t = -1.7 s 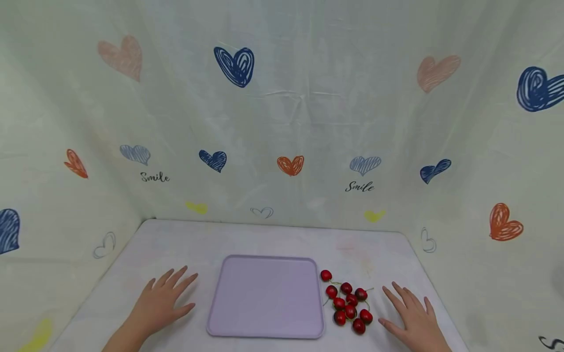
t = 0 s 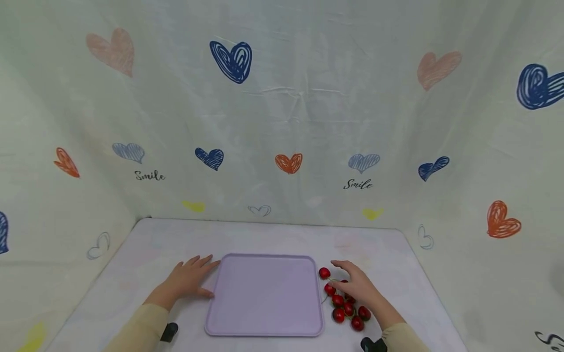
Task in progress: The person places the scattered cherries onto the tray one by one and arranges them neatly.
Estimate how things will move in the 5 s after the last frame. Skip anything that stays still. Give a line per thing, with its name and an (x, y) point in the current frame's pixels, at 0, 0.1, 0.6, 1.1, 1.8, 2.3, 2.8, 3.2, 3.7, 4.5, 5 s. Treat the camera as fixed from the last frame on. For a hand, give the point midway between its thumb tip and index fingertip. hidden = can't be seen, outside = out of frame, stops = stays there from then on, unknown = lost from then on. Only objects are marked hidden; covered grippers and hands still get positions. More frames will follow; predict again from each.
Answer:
red cherry: (324, 273) (324, 273) (324, 272) (323, 272) (304, 267) (288, 269) (264, 270) (250, 273) (238, 272) (232, 269) (229, 270)
right hand: (329, 274) (326, 275) (319, 273) (318, 275) (299, 269) (284, 273) (259, 273) (246, 275) (234, 276) (227, 274) (223, 273)

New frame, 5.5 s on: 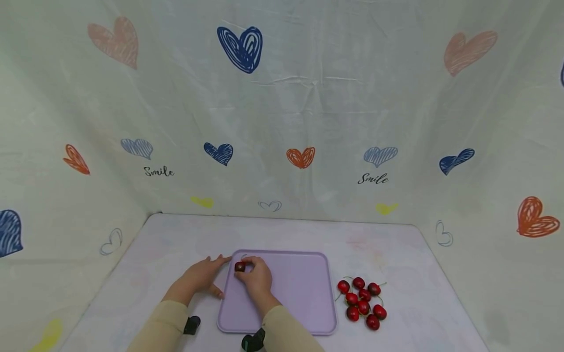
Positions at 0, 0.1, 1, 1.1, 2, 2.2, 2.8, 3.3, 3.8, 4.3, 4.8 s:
right hand: (234, 271) (234, 270) (233, 272) (234, 272) (251, 274) (260, 275) (302, 282) (331, 290) (339, 298) stops

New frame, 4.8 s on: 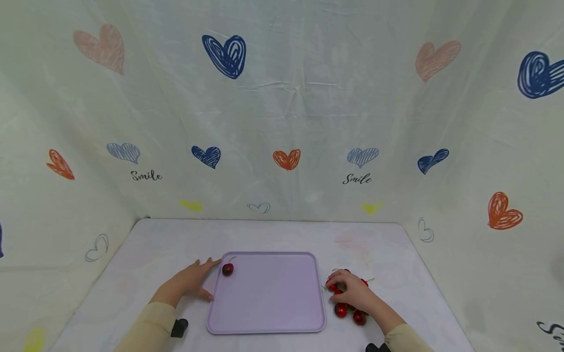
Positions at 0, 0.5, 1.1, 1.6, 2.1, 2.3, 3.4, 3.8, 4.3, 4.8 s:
red cherry: (331, 286) (329, 279) (308, 274) (287, 273) (269, 270) (261, 270) (249, 268) (247, 268) (239, 267) (238, 266)
right hand: (325, 296) (324, 287) (304, 278) (284, 278) (265, 276) (258, 275) (245, 273) (244, 274) (244, 274) (235, 271)

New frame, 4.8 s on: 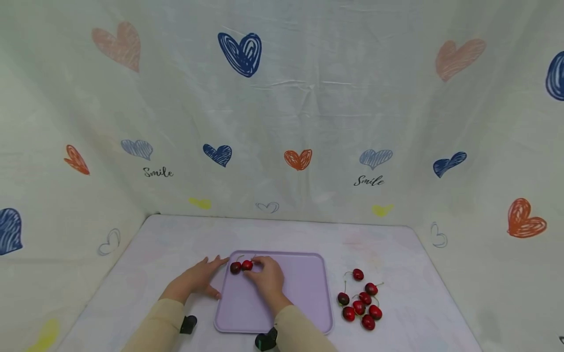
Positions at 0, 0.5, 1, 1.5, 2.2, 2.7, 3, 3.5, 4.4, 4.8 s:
right hand: (244, 270) (246, 269) (249, 273) (249, 273) (251, 271) (250, 272) (251, 271) (261, 273) (322, 297) (340, 306)

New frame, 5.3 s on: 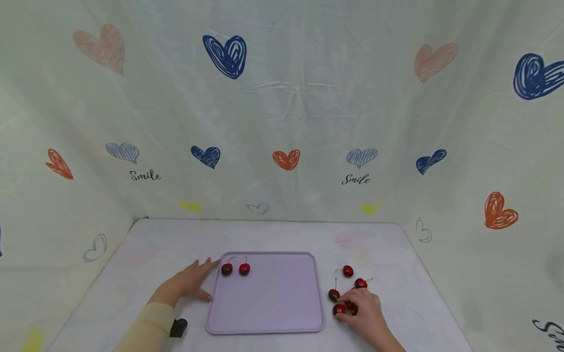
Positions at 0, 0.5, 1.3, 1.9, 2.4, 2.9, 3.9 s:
red cherry: (339, 310) (339, 309) (319, 292) (298, 282) (278, 273) (270, 268) (263, 267)
right hand: (334, 314) (334, 316) (314, 295) (290, 286) (273, 277) (266, 272) (258, 272)

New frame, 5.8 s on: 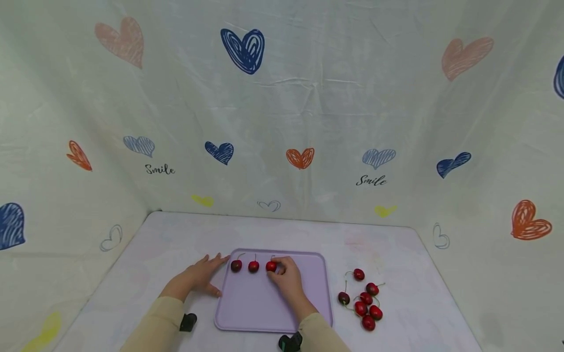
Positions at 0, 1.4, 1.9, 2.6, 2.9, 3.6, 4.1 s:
right hand: (266, 270) (269, 275) (284, 282) (320, 291) (331, 297) (335, 300) (338, 298)

